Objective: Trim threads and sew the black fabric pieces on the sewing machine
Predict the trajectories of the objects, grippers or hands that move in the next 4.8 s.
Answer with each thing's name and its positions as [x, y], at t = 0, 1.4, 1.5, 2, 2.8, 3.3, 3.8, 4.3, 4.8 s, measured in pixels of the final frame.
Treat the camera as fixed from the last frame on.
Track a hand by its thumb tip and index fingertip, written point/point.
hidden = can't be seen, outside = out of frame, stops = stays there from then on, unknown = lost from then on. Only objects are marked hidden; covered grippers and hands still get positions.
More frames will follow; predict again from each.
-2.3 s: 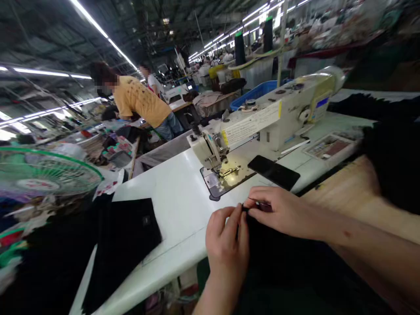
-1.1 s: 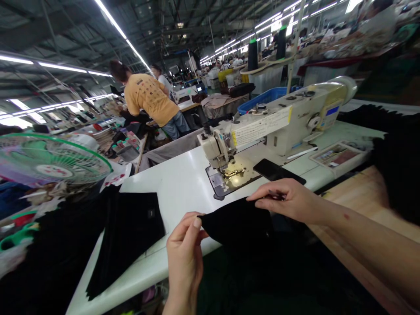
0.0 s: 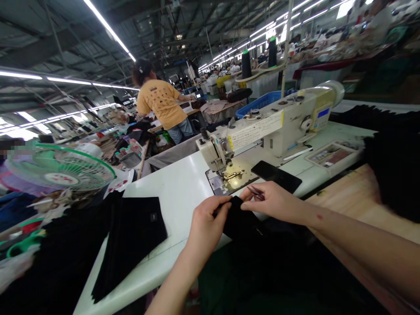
black fabric piece: [241, 224] [230, 220] [230, 220] [228, 218] [220, 207] [213, 209] [214, 211] [219, 213] [226, 215]
metal thread snips: [256, 194] [233, 196] [233, 196] [233, 196] [231, 249] [229, 248] [231, 257] [237, 237] [258, 219]
left hand: [230, 204]/[236, 200] [218, 180]/[220, 182] [218, 179]/[220, 182] [218, 179]/[220, 182] [222, 257]/[216, 250] [216, 247]/[217, 245] [216, 253]/[220, 254] [211, 245]/[220, 256] [222, 248]/[226, 264]
right hand: [241, 205]/[242, 205] [235, 193]/[227, 191] [235, 193]/[226, 191] [235, 193]/[226, 190] [230, 239]/[222, 239] [226, 238]/[214, 239] [223, 247]/[214, 242] [237, 227]/[229, 222] [253, 218]/[256, 228]

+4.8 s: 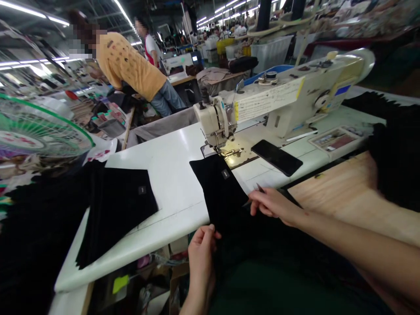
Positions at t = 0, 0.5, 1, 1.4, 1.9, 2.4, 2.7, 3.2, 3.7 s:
black fabric piece: [220, 192] [220, 186] [218, 177] [210, 165] [208, 164] [203, 150] [199, 143] [193, 140] [192, 155]
metal thread snips: [253, 197] [251, 194] [252, 206] [249, 209] [240, 190] [229, 174] [226, 167] [235, 180] [235, 179]
left hand: [214, 223]/[217, 237] [221, 217]/[213, 208] [239, 202]/[241, 205] [233, 183]/[230, 171] [224, 171]/[223, 160] [223, 173]/[225, 168] [219, 163]/[221, 161] [216, 159]/[218, 157] [215, 171]/[202, 163]
right hand: [248, 196]/[251, 206] [243, 195]/[248, 204] [249, 201]/[241, 197] [247, 200]/[243, 203] [236, 185]/[234, 186] [230, 172]/[227, 172] [225, 164]/[224, 165] [234, 178]/[229, 174] [235, 178]/[231, 178]

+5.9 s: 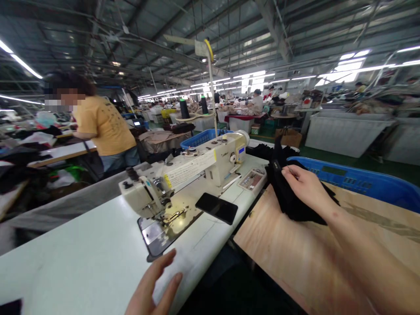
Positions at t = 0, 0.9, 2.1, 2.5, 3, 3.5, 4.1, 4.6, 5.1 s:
black fabric piece: [289, 194] [177, 304] [198, 305] [201, 302] [193, 307] outside [188, 301] [178, 299] [174, 286]
metal thread snips: [278, 166] [202, 241] [204, 253] [204, 253] [199, 264] [196, 272] [207, 251] [212, 244] [211, 224]
left hand: [178, 271]/[175, 254] [168, 289]/[177, 273] [178, 285]/[183, 264] [182, 277]/[187, 263] [172, 279]/[177, 272] [163, 293]/[169, 284] [149, 307]/[156, 297] [124, 311]/[123, 308] outside
right hand: [284, 171]/[280, 176] [177, 270]/[167, 247] [190, 270]/[190, 275] [193, 267]/[192, 270] [193, 273]/[190, 272] [196, 271]/[187, 280] [205, 261]/[208, 263] [196, 269]/[202, 261] [190, 243]/[186, 232]

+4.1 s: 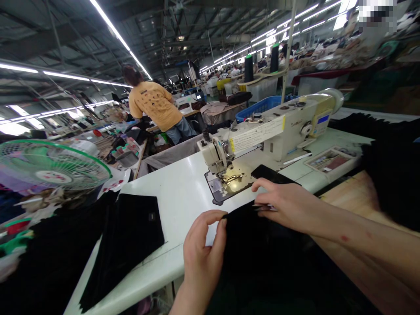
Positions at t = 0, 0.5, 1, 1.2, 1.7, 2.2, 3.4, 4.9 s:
black fabric piece: [248, 232] [241, 227] [239, 218] [237, 215] [243, 229] [229, 232] [229, 223] [219, 209]
metal thread snips: [264, 207] [272, 202] [274, 185] [270, 192] [251, 204] [263, 247] [232, 202] [235, 248]
left hand: [222, 221]/[226, 218] [208, 216]/[206, 215] [204, 220]/[201, 221] [202, 217]/[198, 214] [232, 203]/[234, 209] [214, 189]/[215, 192] [218, 183]/[219, 185] [223, 251]/[217, 249]
right hand: [262, 213]/[264, 216] [256, 215]/[261, 211] [252, 194]/[247, 185] [251, 193]/[245, 178] [241, 205]/[228, 189] [260, 262]/[269, 265] [232, 199]/[225, 193] [229, 241]/[226, 244]

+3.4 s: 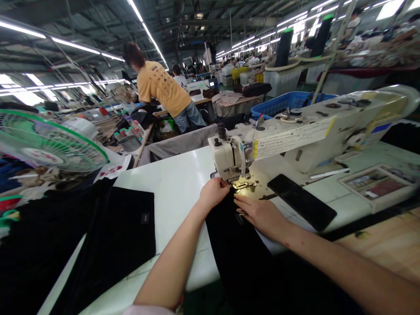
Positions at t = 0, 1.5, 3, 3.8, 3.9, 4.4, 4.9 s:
black fabric piece: [235, 241] [226, 228] [228, 232] [226, 221] [226, 220] [221, 207] [218, 205]
metal thread snips: [241, 214] [244, 289] [271, 248] [272, 241] [271, 241] [271, 270] [255, 236]
left hand: [225, 187]/[226, 191] [226, 285]/[220, 283] [214, 293]/[225, 296] [253, 271]/[254, 260] [255, 260]/[258, 258] [248, 233]/[248, 216] [237, 209]/[237, 195]
right hand: [241, 211]/[233, 202] [237, 278]/[232, 279] [262, 258]/[268, 270] [259, 247]/[266, 263] [260, 247]/[267, 265] [267, 257]/[263, 260] [255, 231]/[250, 232]

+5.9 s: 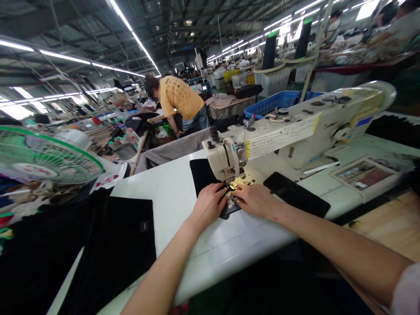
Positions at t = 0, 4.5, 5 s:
black fabric piece: [204, 175] [112, 253] [112, 253]
metal thread snips: [235, 199] hidden [289, 244]

